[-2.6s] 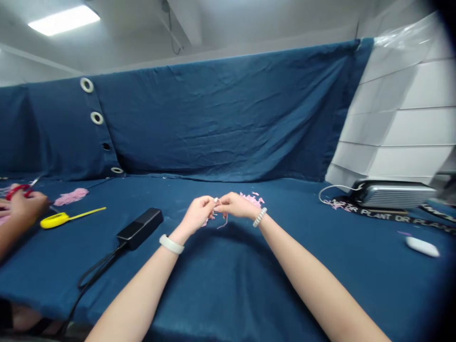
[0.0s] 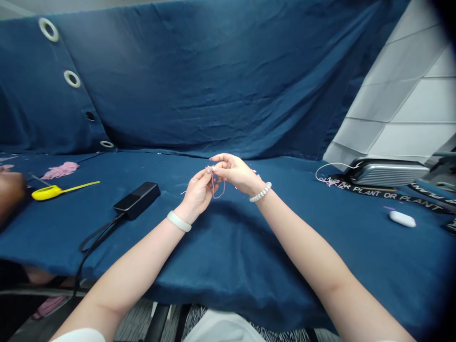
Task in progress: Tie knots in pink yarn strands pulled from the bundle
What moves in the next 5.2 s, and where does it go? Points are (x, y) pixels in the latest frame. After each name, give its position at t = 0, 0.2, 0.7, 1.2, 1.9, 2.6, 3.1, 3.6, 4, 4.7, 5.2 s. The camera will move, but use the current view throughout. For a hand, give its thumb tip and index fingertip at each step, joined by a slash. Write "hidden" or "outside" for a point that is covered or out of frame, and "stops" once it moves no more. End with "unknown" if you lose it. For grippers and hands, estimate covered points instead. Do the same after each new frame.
pink yarn strand: (221, 190) (217, 189) (216, 191) (212, 186) (207, 198) (221, 172) (242, 197) (251, 209) (248, 214) (246, 216) (244, 217)
left hand: (214, 170)/(213, 169) (214, 171)/(215, 170) (210, 168)/(209, 169) (209, 165)/(210, 172) (218, 171)/(219, 179) (216, 171)/(220, 178) (228, 179)/(230, 175) (250, 205)/(247, 204) (250, 200)/(244, 206) (254, 204)/(247, 214) (253, 206)/(246, 215)
right hand: (211, 170)/(211, 161) (211, 172)/(212, 162) (207, 170)/(213, 165) (212, 170)/(209, 165) (214, 175)/(209, 174) (223, 166)/(228, 175) (258, 197)/(259, 207) (263, 199)/(260, 205) (258, 201)/(257, 210) (252, 203)/(252, 212) (247, 205)/(243, 210)

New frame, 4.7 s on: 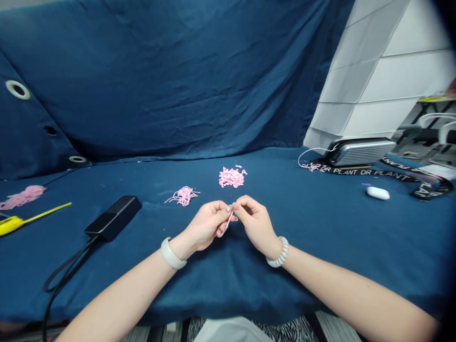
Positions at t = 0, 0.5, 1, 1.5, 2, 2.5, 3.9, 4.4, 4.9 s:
pink yarn strand: (229, 219) (227, 220) (235, 217) (232, 213) (235, 203) (234, 206) (228, 204) (232, 212) (236, 224)
left hand: (236, 205)/(231, 216) (235, 208)/(230, 218) (240, 216)/(235, 224) (233, 212)/(235, 223) (230, 210)/(231, 219) (227, 215)/(232, 214) (224, 200)/(224, 198) (234, 210)/(231, 213) (239, 221)/(234, 223)
right hand: (234, 204)/(235, 213) (229, 208)/(226, 212) (234, 202)/(234, 214) (234, 199)/(234, 210) (241, 190)/(241, 202) (235, 195)/(238, 209) (232, 201)/(232, 212) (235, 202)/(236, 213) (230, 209)/(236, 205)

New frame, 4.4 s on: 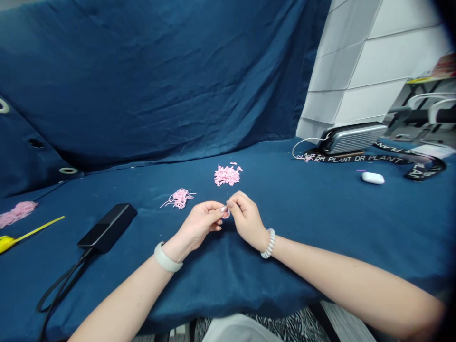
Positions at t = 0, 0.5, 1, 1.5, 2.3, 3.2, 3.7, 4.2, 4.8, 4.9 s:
pink yarn strand: (227, 212) (231, 223) (234, 223) (232, 223) (227, 211) (223, 211) (226, 214) (229, 220) stops
left hand: (228, 209)/(226, 212) (234, 220)/(229, 223) (236, 219)/(230, 223) (234, 219)/(227, 224) (227, 209)/(219, 215) (224, 205)/(217, 213) (227, 212)/(221, 216) (232, 219)/(227, 222) stops
right hand: (229, 201)/(231, 212) (224, 209)/(230, 204) (224, 210)/(233, 228) (225, 210)/(232, 226) (228, 207)/(231, 216) (228, 216)/(230, 220) (229, 215)/(226, 216) (233, 222)/(231, 224) stops

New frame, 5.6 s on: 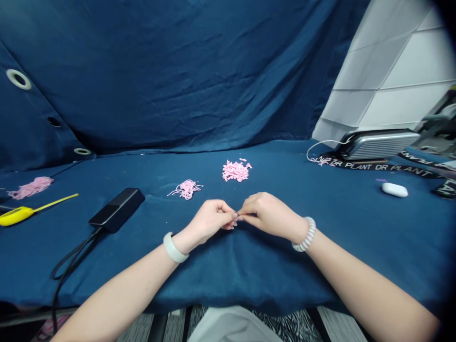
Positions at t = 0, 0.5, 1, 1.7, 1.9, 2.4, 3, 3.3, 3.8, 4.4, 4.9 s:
pink yarn strand: (237, 218) hidden hidden (233, 202) (235, 198) (234, 197) (235, 202) (234, 201) (233, 202) (234, 202) (247, 148)
left hand: (238, 216)/(236, 218) (231, 204)/(228, 203) (225, 200)/(228, 202) (228, 196)/(224, 195) (229, 196)/(230, 199) (233, 200)/(232, 202) (236, 204)/(234, 207) (232, 202)/(231, 207) (233, 202)/(231, 207) (232, 200)/(232, 197) (224, 195)/(228, 197)
right hand: (240, 217)/(238, 222) (240, 213)/(233, 209) (240, 213)/(241, 217) (240, 203)/(232, 205) (240, 198)/(235, 201) (239, 200)/(233, 200) (237, 202)/(230, 200) (238, 199)/(229, 200) (235, 202)/(234, 203) (240, 195)/(239, 204) (251, 149)/(248, 152)

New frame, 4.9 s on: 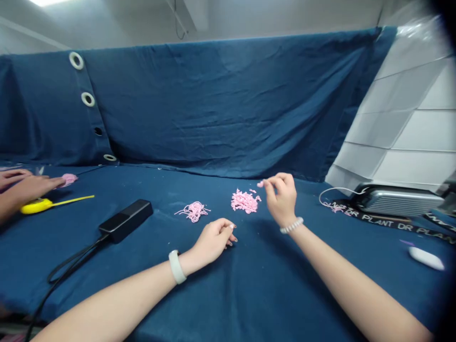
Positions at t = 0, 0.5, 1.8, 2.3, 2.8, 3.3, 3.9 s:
pink yarn strand: (261, 184) (248, 210) hidden hidden hidden hidden hidden
pink yarn strand: hidden hidden (232, 215) (236, 209) (243, 200) (238, 210) (266, 200)
bundle of loose pink yarn strands: (195, 211) (199, 210) (213, 220) (208, 214) (209, 214) (211, 213) (198, 206)
left hand: (233, 227)/(236, 230) (204, 219)/(202, 211) (210, 218)/(215, 222) (203, 210)/(205, 213) unknown
right hand: (265, 186)/(261, 188) (250, 211)/(246, 206) (248, 203)/(244, 210) unknown

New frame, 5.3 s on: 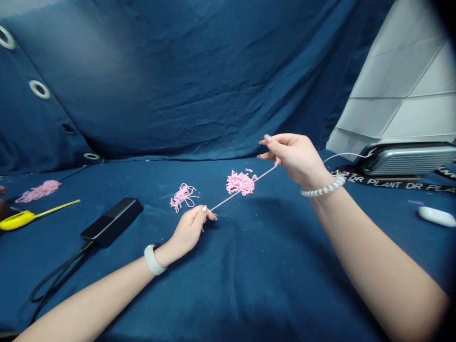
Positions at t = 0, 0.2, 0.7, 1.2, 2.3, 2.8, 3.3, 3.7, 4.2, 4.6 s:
pink yarn strand: (241, 189) (238, 176) (163, 171) (205, 195) (230, 219) (238, 242) (240, 249) (236, 255) (236, 263) (240, 252)
left hand: (206, 203)/(214, 214) (194, 187)/(204, 199) (77, 149)/(96, 164) (153, 152)/(159, 143) (204, 191)/(201, 182) (233, 213)/(234, 209) (239, 221)/(239, 222) (241, 224)/(245, 224) (243, 230)/(249, 227) (242, 226)/(241, 227)
right hand: (264, 130)/(262, 140) (269, 135)/(267, 136) (232, 183)/(225, 185) (250, 207)/(251, 213) (265, 200)/(272, 213) (245, 217)/(243, 208) (242, 218)/(244, 228) (240, 222)/(244, 234) (237, 233)/(247, 239) (237, 227)/(243, 237)

